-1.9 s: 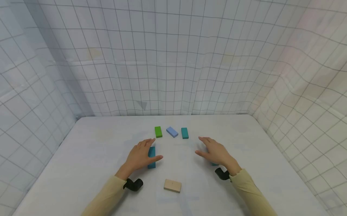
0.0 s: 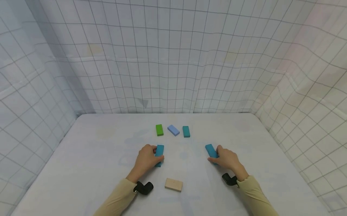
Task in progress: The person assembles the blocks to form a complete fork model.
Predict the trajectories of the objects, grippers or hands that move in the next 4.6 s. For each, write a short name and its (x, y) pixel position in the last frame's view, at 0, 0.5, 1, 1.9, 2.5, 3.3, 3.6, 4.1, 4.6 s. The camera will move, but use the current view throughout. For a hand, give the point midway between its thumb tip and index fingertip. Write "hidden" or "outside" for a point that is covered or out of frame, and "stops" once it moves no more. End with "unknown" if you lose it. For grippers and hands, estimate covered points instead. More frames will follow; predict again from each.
long blue block: (159, 155) (168, 154) (173, 157) (176, 158) stops
long blue block: (213, 154) (207, 151) (200, 149) (194, 147) (188, 141) (182, 138) (179, 139) (177, 142) (177, 143)
left hand: (155, 155) (162, 155) (168, 155) stops
right hand: (208, 157) (204, 156) (196, 154) (190, 152) (184, 144) (178, 139) (176, 140) (174, 142) (173, 143)

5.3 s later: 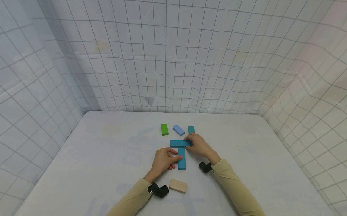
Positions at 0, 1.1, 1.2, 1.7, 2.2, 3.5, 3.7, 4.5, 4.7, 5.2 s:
left hand: (175, 155) (175, 155) (175, 155) (175, 154) (177, 155) (177, 160) stops
right hand: (179, 144) (179, 145) (179, 145) (179, 145) (179, 145) (180, 146) (180, 146) (180, 146) (180, 146) (184, 151)

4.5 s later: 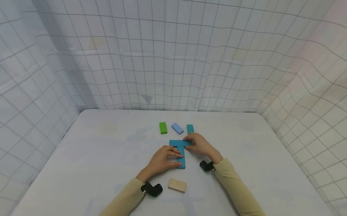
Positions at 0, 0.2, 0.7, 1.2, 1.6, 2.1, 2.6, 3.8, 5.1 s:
natural wood block: (177, 185) (177, 185) (177, 185) (177, 185) (177, 185) (187, 185) (196, 180) (198, 180) (184, 183)
right hand: (178, 145) (179, 145) (183, 150) (174, 185) (173, 187) (182, 185) (191, 180) (193, 180) (178, 184)

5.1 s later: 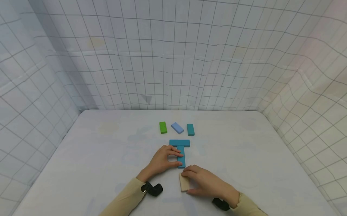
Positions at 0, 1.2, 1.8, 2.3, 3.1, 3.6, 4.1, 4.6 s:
natural wood block: (184, 182) (183, 178) (182, 176) stops

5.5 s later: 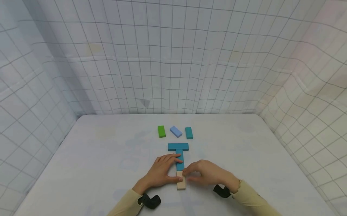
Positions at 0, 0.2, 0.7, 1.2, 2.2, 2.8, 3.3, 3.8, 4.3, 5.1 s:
right hand: (179, 176) (181, 160) (186, 133) (183, 135) (183, 137) (182, 138) (182, 138) (182, 139) (182, 139) (178, 131)

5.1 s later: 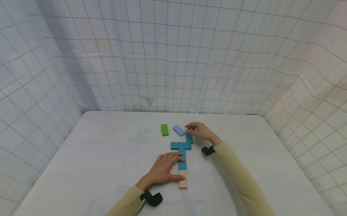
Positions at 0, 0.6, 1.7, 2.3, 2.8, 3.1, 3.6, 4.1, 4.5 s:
right hand: (181, 130) (174, 132) (172, 132) (174, 133) stops

